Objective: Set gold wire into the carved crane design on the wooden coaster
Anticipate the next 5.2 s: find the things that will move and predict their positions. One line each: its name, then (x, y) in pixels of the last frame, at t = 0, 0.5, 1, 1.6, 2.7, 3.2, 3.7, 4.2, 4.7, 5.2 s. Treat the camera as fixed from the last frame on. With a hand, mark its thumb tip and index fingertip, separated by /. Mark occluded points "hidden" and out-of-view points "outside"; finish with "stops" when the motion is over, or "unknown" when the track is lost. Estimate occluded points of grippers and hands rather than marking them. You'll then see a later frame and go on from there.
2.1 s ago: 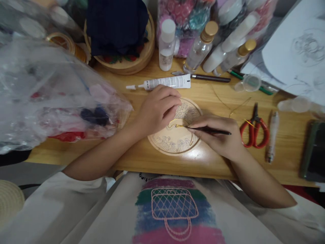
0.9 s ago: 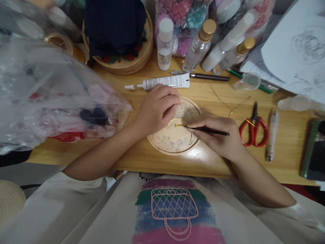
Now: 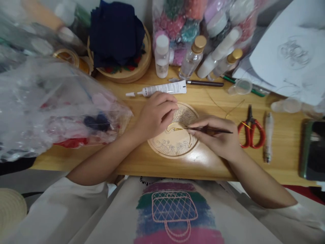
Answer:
black tweezers: (209, 129) (209, 122) (213, 122) (210, 122) hidden (205, 119) (208, 121) (212, 124) (216, 116) (214, 116)
right hand: (188, 132)/(188, 129) (188, 124)/(189, 122) stops

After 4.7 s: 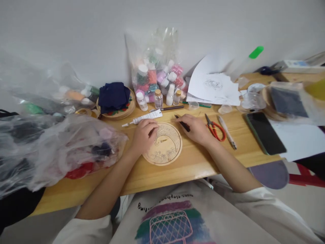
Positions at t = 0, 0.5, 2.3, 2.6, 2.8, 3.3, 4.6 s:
folded navy blue sheet: (288, 102) (288, 102) (255, 102) (246, 109) (239, 113) (236, 115) (207, 107)
clear plastic sleeve: (288, 103) (288, 103) (253, 103) (244, 110) (237, 115) (234, 116) (206, 107)
left hand: (155, 127)/(159, 128) (156, 126)/(159, 127) (157, 125)/(159, 127) (157, 125)/(159, 127) (156, 126)/(160, 127) (156, 126)/(160, 127) (165, 131)/(169, 130)
right hand: (181, 124)/(173, 123) (196, 119)/(189, 117) (287, 106)/(279, 107) unknown

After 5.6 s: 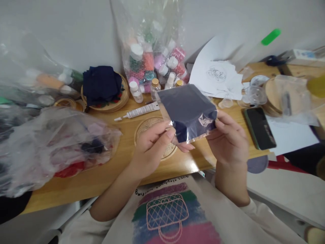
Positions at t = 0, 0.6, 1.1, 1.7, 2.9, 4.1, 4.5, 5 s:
folded navy blue sheet: (187, 112) (190, 111) (192, 111) (193, 111) (191, 113) (170, 127) (170, 127) (170, 124)
clear plastic sleeve: (186, 113) (189, 112) (191, 112) (192, 112) (189, 114) (170, 127) (169, 127) (170, 124)
left hand: (179, 128)/(185, 138) (177, 130)/(180, 126) (172, 129)/(175, 123) (173, 129)/(174, 121) (171, 133)/(178, 128) (152, 113)/(152, 122) (153, 114)/(150, 124) (165, 120)/(164, 125)
right hand: (216, 120)/(211, 111) (221, 120)/(216, 111) (232, 122)/(222, 112) (226, 123)/(222, 112) (220, 122)/(219, 117) (186, 116)/(183, 121) (186, 116)/(183, 120) (185, 112)/(181, 116)

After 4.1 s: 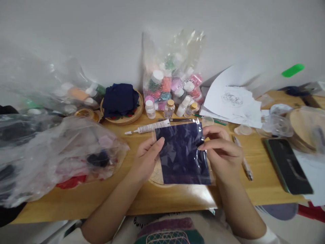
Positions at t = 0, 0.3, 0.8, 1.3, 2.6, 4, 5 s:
folded navy blue sheet: (183, 153) (182, 153) (182, 149) (168, 136) (167, 138) (171, 161) (173, 157)
clear plastic sleeve: (183, 153) (182, 153) (182, 150) (167, 137) (166, 139) (172, 165) (173, 162)
left hand: (165, 136)/(163, 144) (166, 137)/(161, 145) (178, 145)/(175, 148) (163, 132)/(164, 132) (159, 131)/(162, 134) (170, 159)/(165, 148) (175, 164)/(161, 168)
right hand: (201, 143)/(199, 150) (201, 143)/(199, 149) (200, 138)/(196, 143) (196, 144)/(192, 149) (193, 162)/(191, 168) outside/(197, 230) (216, 233)/(201, 230)

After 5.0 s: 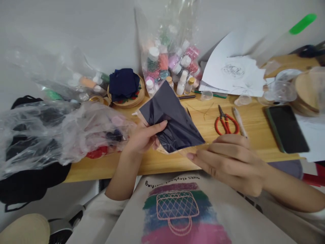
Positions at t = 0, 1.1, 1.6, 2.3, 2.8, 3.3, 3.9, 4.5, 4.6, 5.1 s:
folded navy blue sheet: (171, 119) (171, 107) (167, 109) (162, 112) (180, 121) (190, 129) (186, 126) (190, 112) (190, 111) (191, 116)
clear plastic sleeve: (170, 121) (171, 109) (166, 111) (161, 113) (148, 111) (156, 119) stops
right hand: (203, 162)/(193, 163) (179, 146)/(178, 142) (186, 150)/(186, 148) (180, 121)/(188, 129) (197, 123)/(203, 131) (197, 126)/(202, 133) (201, 124)/(205, 134) unknown

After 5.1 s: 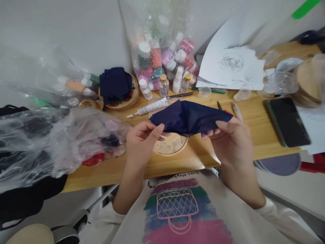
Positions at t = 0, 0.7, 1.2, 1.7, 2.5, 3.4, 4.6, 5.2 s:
folded navy blue sheet: (189, 118) (189, 112) (175, 130) (192, 147) (205, 100) (198, 102) (196, 110) (197, 106)
clear plastic sleeve: (152, 123) (152, 123) (152, 123) (152, 123) (169, 116) (165, 118) (178, 147) (176, 133)
left hand: (165, 124)/(158, 135) (157, 130)/(156, 136) (160, 145)/(161, 138) (164, 154)/(174, 156) (180, 113)/(186, 108) (187, 114)/(189, 108) (181, 113)/(177, 115) (168, 119)/(164, 122)
right hand: (212, 121)/(218, 133) (216, 127)/(217, 137) (198, 142)/(191, 139) (199, 144)/(186, 137) (216, 95)/(207, 96) (209, 99)/(197, 100) (208, 103)/(194, 109) (183, 125)/(183, 114)

